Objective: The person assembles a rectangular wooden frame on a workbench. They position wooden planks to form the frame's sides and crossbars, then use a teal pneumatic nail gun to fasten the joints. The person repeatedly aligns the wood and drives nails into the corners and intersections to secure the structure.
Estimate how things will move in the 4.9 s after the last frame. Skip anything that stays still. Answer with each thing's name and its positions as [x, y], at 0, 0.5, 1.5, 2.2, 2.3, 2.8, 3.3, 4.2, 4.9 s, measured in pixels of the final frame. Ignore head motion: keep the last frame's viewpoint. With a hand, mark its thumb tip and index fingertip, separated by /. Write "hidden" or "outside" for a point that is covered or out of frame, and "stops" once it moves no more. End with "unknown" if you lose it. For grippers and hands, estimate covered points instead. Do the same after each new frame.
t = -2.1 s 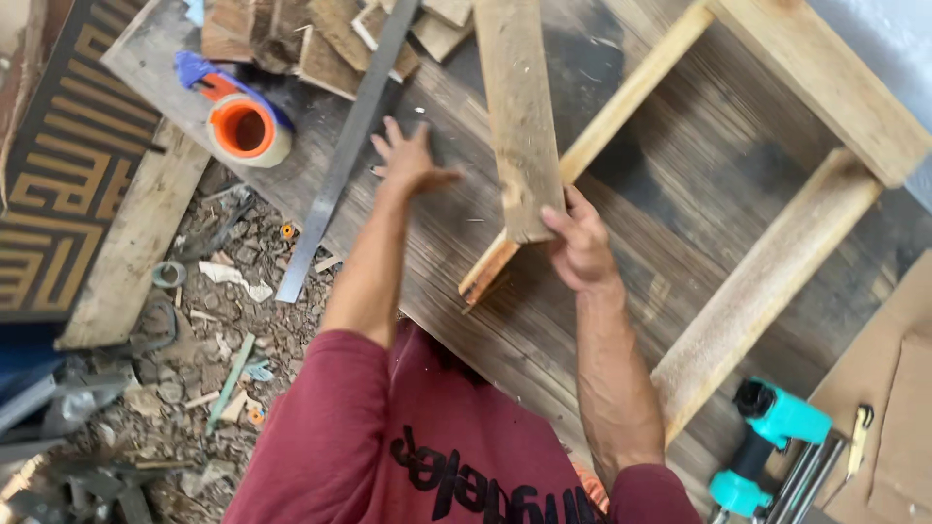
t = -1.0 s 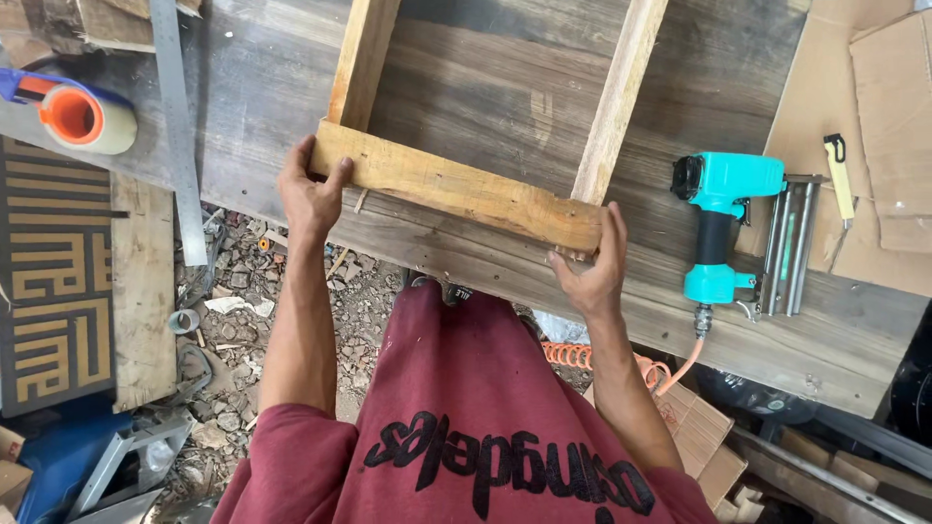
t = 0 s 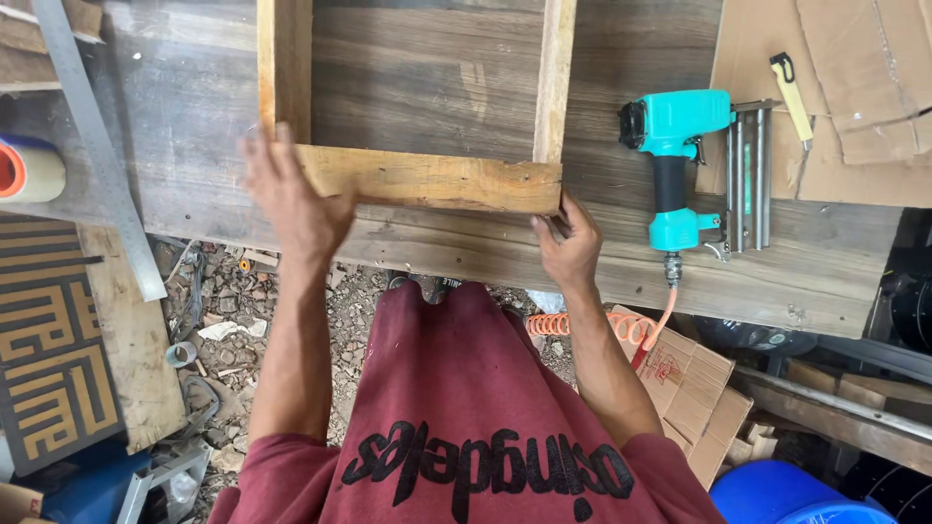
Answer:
short wooden crossbar plank: [415, 179] [398, 174] stops
teal pneumatic nail gun: [684, 163] [684, 163] [684, 163] [685, 155] [685, 156] [707, 166] [751, 201] [663, 137] [668, 147]
left hand: [350, 177]/[281, 117] [563, 184]/[535, 171] [561, 174]/[538, 165] [656, 228]/[672, 182] [658, 228]/[671, 181] [646, 194]/[679, 99] [711, 259]/[702, 145] [634, 189]/[628, 88] [639, 199]/[633, 95]
right hand: [534, 217]/[557, 184] [542, 211]/[546, 197] [543, 214]/[543, 211] [657, 181]/[696, 147] [652, 175]/[704, 141] [689, 213]/[717, 176] [727, 276]/[756, 245] [698, 192]/[690, 174] [696, 204]/[696, 187]

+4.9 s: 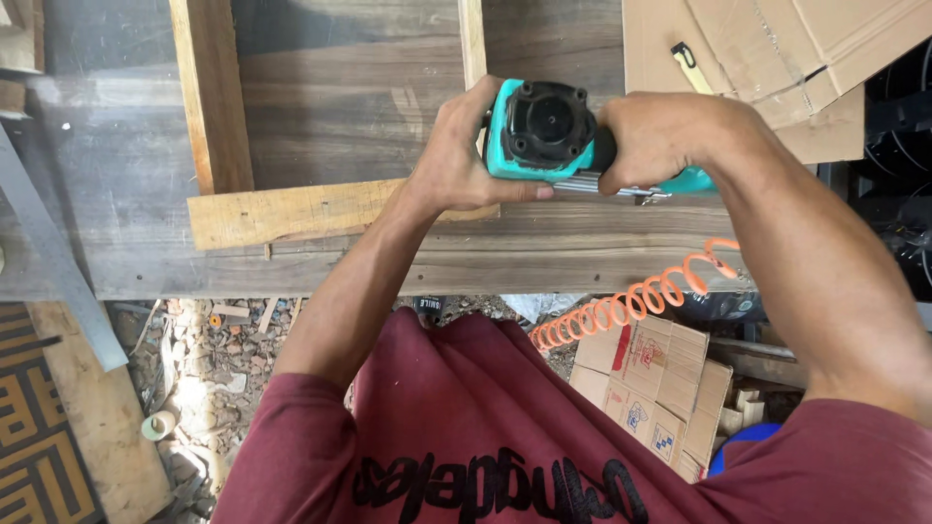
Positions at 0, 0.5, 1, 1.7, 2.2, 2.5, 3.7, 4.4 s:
teal pneumatic nail gun: [571, 143] [571, 157] [570, 153] [580, 166] [570, 175] [568, 169] [569, 180] [579, 180]
left hand: [552, 193]/[529, 101] [554, 208]/[526, 122] [551, 206]/[522, 122] [559, 222]/[515, 148] [552, 231]/[503, 164] [549, 224]/[506, 152] [548, 239]/[503, 170] [534, 232]/[517, 138]
right hand: [610, 190]/[610, 175] [608, 204]/[617, 188] [608, 202]/[614, 184] [611, 219]/[624, 201] [603, 225]/[617, 206] [603, 222]/[610, 202] [603, 231]/[616, 209] [597, 242]/[587, 197]

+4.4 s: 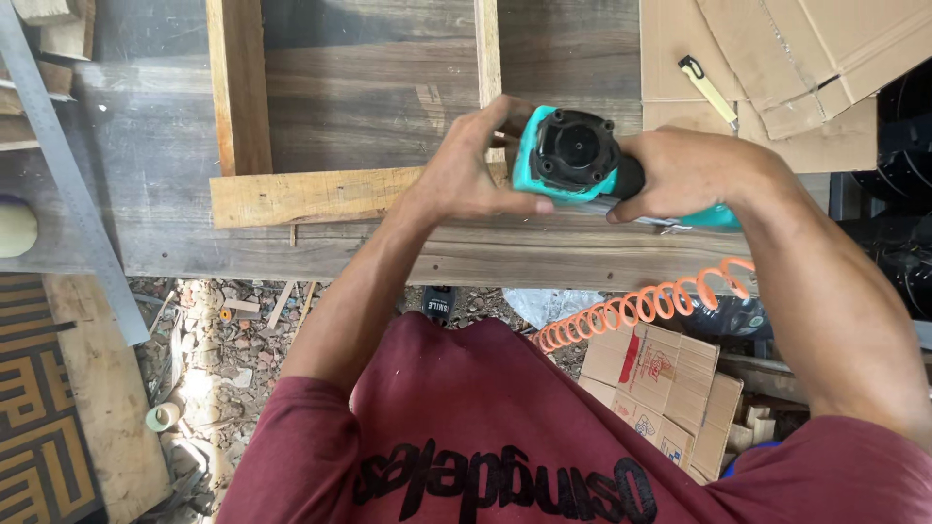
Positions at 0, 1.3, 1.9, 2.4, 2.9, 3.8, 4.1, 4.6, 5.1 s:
short wooden crossbar plank: [360, 194] [402, 177] [412, 179] [407, 178] [396, 172] [390, 168] [390, 167] [405, 169] [394, 164]
teal pneumatic nail gun: [597, 164] [618, 198] [616, 208] stops
wooden frame with two long rails: [363, 70] [386, 64] [382, 43] [382, 43] [382, 43] [382, 43] [382, 43] [380, 44] [390, 46]
left hand: [554, 207]/[540, 118] [523, 178]/[499, 140] [306, 231]/[261, 189] [322, 231]/[297, 182] [323, 221]/[290, 181] [290, 229]/[287, 149] [294, 236]/[289, 153] [287, 232]/[292, 157] [291, 212]/[300, 159]
right hand: [613, 224]/[604, 182] [589, 195]/[613, 171] [332, 230]/[306, 170] [328, 231]/[297, 172] [332, 226]/[299, 166] [306, 225]/[295, 161] [307, 222]/[296, 162] [302, 225]/[292, 172] [283, 224]/[283, 164]

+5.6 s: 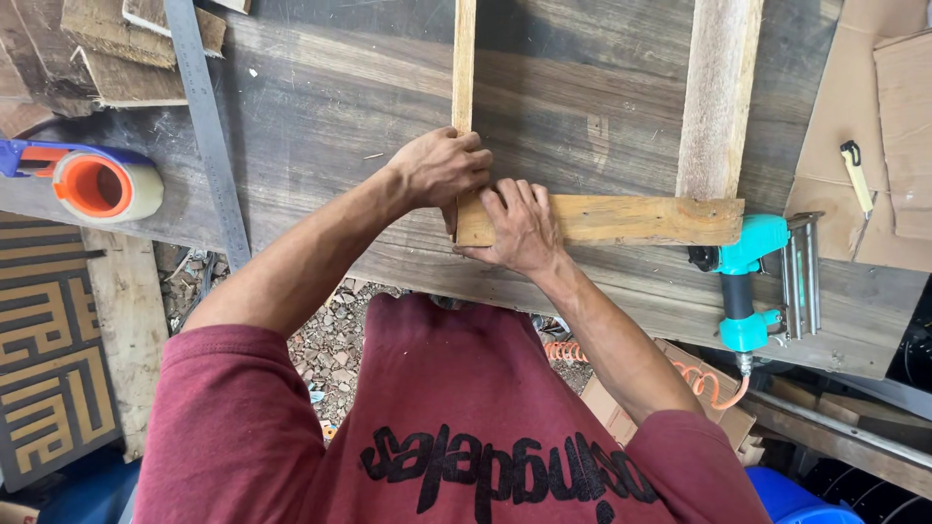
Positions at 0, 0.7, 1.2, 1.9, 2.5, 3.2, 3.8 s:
teal pneumatic nail gun: [750, 277] [750, 277] [747, 275] [785, 270] [584, 212] [560, 197] [557, 197]
wooden frame with two long rails: [591, 84] [597, 93] [597, 93] [597, 93] [597, 93] [589, 101] [588, 107]
left hand: [458, 204]/[474, 176] [541, 268]/[576, 194] [688, 311]/[740, 275] [701, 289]/[739, 238] [437, 240]/[478, 164] [454, 207]/[461, 166] [451, 204]/[459, 163]
right hand: [456, 251]/[480, 196] [517, 251]/[560, 196] [698, 304]/[748, 288] [756, 296]/[773, 297] [533, 259]/[597, 223] [507, 249]/[569, 216] [502, 244]/[562, 215]

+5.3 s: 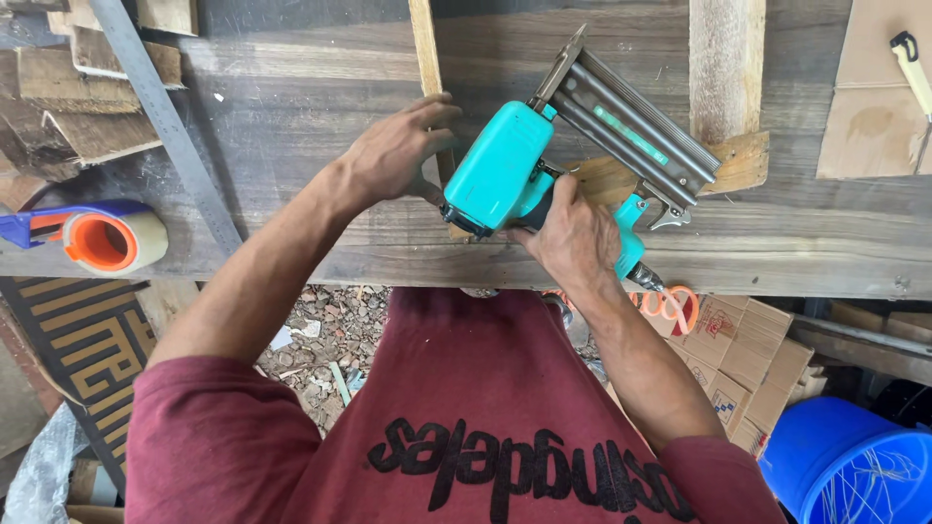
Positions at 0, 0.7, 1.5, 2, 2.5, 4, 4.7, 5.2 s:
short wooden crossbar plank: [603, 180] [603, 180] [603, 180] [603, 180] [603, 180] [465, 192] [569, 214] [569, 214]
teal pneumatic nail gun: [548, 178] [551, 176] [566, 234] [540, 169] [537, 170] [572, 203] [508, 203] [505, 218]
wooden frame with two long rails: [577, 73] [513, 138] stops
left hand: [445, 205]/[454, 145] [454, 207]/[417, 112] [462, 205]/[429, 122] [461, 206]/[419, 118] [464, 208]/[417, 121] [450, 233]/[442, 153] [479, 288]/[432, 147] [482, 303]/[444, 188]
right hand: [498, 234]/[567, 194] [517, 237]/[568, 196] [601, 286]/[587, 245] [597, 212]/[618, 183] [597, 214]/[617, 186] [620, 254]/[646, 229] [567, 240]/[590, 218] [566, 253]/[575, 228]

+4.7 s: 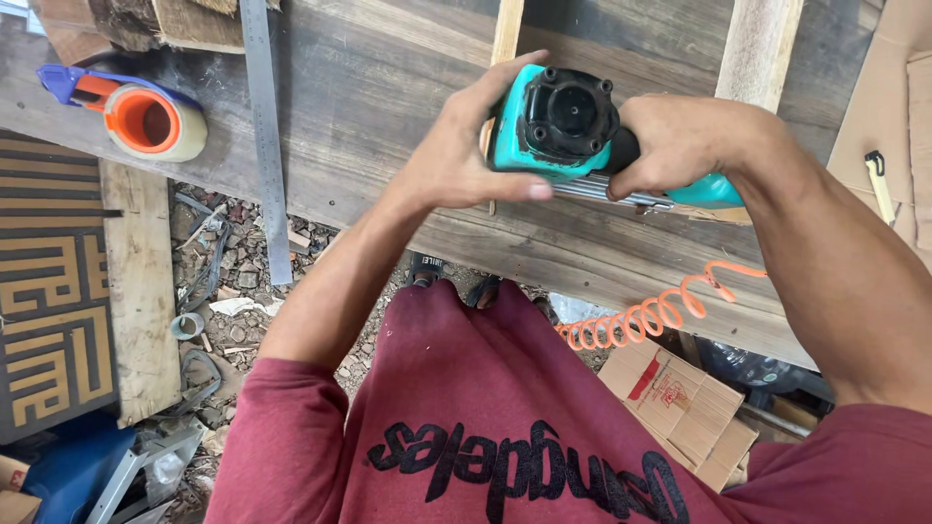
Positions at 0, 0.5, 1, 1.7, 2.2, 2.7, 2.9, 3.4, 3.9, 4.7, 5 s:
short wooden crossbar plank: [619, 196] [619, 196] [619, 196] [619, 196] [619, 196] [619, 196] [619, 196] [619, 196] [619, 196] [619, 196] [591, 178]
teal pneumatic nail gun: [585, 135] [576, 151] [594, 141] [597, 120] [599, 117] [592, 95] [593, 93] [588, 66] [581, 67] [772, 217] [838, 252]
left hand: [550, 193]/[546, 54] [545, 213]/[538, 100] [562, 198]/[560, 86] [561, 174]/[558, 62] [566, 173]/[564, 67] [562, 152]/[560, 37] [559, 151]/[558, 34] [555, 103]/[547, 0] [548, 109]/[540, 2] [689, 210]/[703, 133] [700, 223]/[712, 160]
right hand: [617, 196]/[641, 181] [616, 203]/[625, 188] [615, 201]/[637, 182] [617, 181]/[635, 163] [613, 186]/[638, 164] [611, 168]/[637, 159] [614, 164]/[634, 153] [629, 123]/[646, 119] [623, 125]/[643, 128] [784, 277]/[819, 254] [817, 294]/[850, 276]

